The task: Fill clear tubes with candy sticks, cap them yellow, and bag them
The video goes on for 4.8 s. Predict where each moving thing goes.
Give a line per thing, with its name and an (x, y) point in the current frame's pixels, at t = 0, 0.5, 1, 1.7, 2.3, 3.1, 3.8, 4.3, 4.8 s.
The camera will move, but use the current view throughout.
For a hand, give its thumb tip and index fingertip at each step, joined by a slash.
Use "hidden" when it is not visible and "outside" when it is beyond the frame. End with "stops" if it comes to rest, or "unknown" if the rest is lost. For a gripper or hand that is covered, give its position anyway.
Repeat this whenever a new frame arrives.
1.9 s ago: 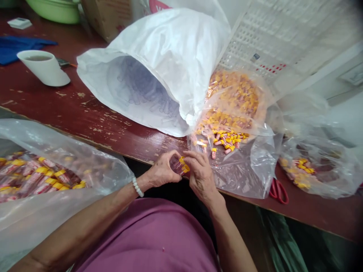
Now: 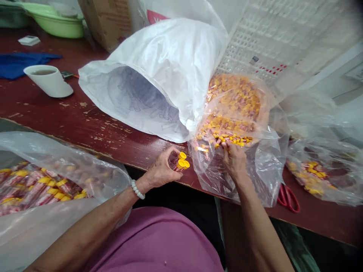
bunch of clear tubes: (177, 161) (185, 170) (184, 164) (186, 167) (187, 170) (184, 169) (164, 172) outside hidden
left hand: (183, 173)/(182, 158) (185, 178)/(189, 169) (182, 176)/(188, 162) (189, 182)/(193, 161) (190, 183)/(193, 163) (189, 187)/(191, 161) (172, 189)/(168, 164) (7, 175)/outside outside
right hand: (224, 148)/(222, 143) (204, 170)/(195, 151) (216, 155)/(209, 148) (212, 161)/(214, 156) (209, 167)/(202, 159) (176, 184)/(184, 161) (154, 189)/(156, 162) (137, 187)/(136, 167) (149, 186)/(147, 172)

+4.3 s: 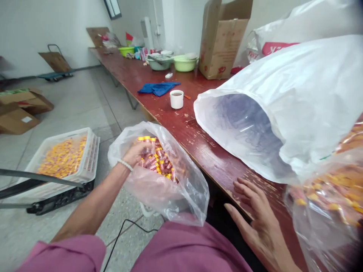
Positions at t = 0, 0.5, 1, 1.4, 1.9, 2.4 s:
left hand: (157, 147)/(153, 142) (147, 138)/(146, 139) (162, 147)/(160, 136) (163, 153)/(163, 144) (194, 191)/(196, 166) unknown
right hand: (229, 203)/(233, 184) (243, 212)/(243, 196) (296, 216)/(303, 201) (278, 210)/(286, 199) (315, 223)/(324, 210) unknown

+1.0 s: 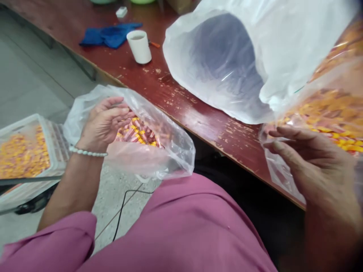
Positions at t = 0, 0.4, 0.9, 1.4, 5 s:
left hand: (131, 111)/(125, 99) (136, 118)/(132, 108) (175, 147)/(171, 119) unknown
right hand: (272, 144)/(280, 130) (258, 144)/(265, 133) (291, 144)/(301, 130) outside unknown

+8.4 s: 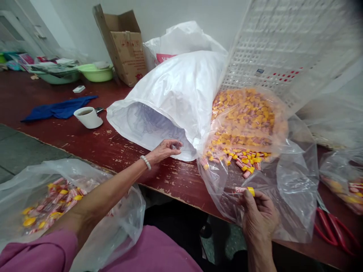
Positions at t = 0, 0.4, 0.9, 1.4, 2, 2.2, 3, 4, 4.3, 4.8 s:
yellow cap with candy stick: (247, 191) (199, 178) (192, 169) (196, 174) (192, 172) (195, 174) hidden hidden hidden hidden
pair of clear tubes: (176, 146) (185, 181) (185, 171) (189, 176) (186, 174) (189, 176) (194, 191) (180, 186) (176, 193) (170, 194)
yellow cap with candy stick: hidden hidden hidden hidden (231, 162) (234, 168) (202, 193) hidden hidden hidden
left hand: (182, 152)/(183, 148) (193, 189)/(195, 186) (193, 181)/(194, 177) (194, 183)/(196, 180) (194, 180)/(195, 172) (194, 181)/(197, 178) (198, 192)/(197, 195) (191, 202)/(187, 198) (183, 206)/(184, 198) (179, 202)/(181, 203)
right hand: (245, 190)/(249, 191) (200, 180)/(202, 177) (232, 171)/(229, 164) (221, 163)/(225, 158) (231, 161)/(229, 160) (232, 169)/(229, 166) (207, 190)/(198, 188) (176, 207)/(182, 175) (172, 205)/(173, 182) (158, 215)/(172, 174)

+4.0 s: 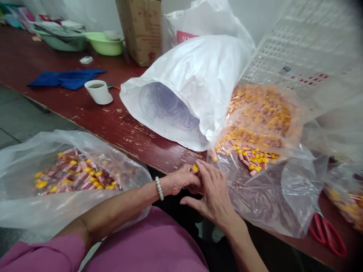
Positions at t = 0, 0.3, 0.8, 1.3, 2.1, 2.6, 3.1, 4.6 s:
pair of clear tubes: (194, 172) (189, 177) (186, 178) (182, 185) (183, 181) (181, 183) (183, 180) hidden
left hand: (203, 188)/(200, 184) (197, 190)/(197, 183) (194, 186)/(196, 187) (185, 193)/(193, 195) (185, 197)/(190, 191) (187, 196)/(190, 194) (184, 195)/(188, 188) (172, 118)/(181, 117)
right hand: (189, 190)/(198, 162) (183, 188)/(187, 167) (173, 195)/(188, 160) (171, 198)/(182, 168) (171, 202)/(183, 166) (176, 196)/(181, 172) (170, 207)/(191, 163) (238, 166)/(242, 160)

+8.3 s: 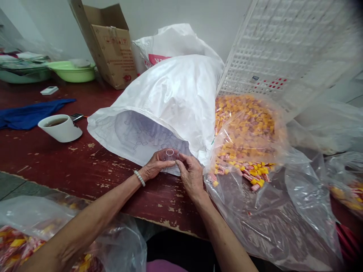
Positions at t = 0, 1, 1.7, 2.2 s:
bunch of clear tubes: (170, 157) (177, 159) (178, 165) (177, 166)
left hand: (175, 163)/(177, 153) (178, 153)/(177, 149) (184, 173)/(182, 159) (181, 174)/(179, 157)
right hand: (179, 161)/(178, 154) (169, 164)/(179, 155) (180, 166)/(182, 158) (180, 171)/(181, 159)

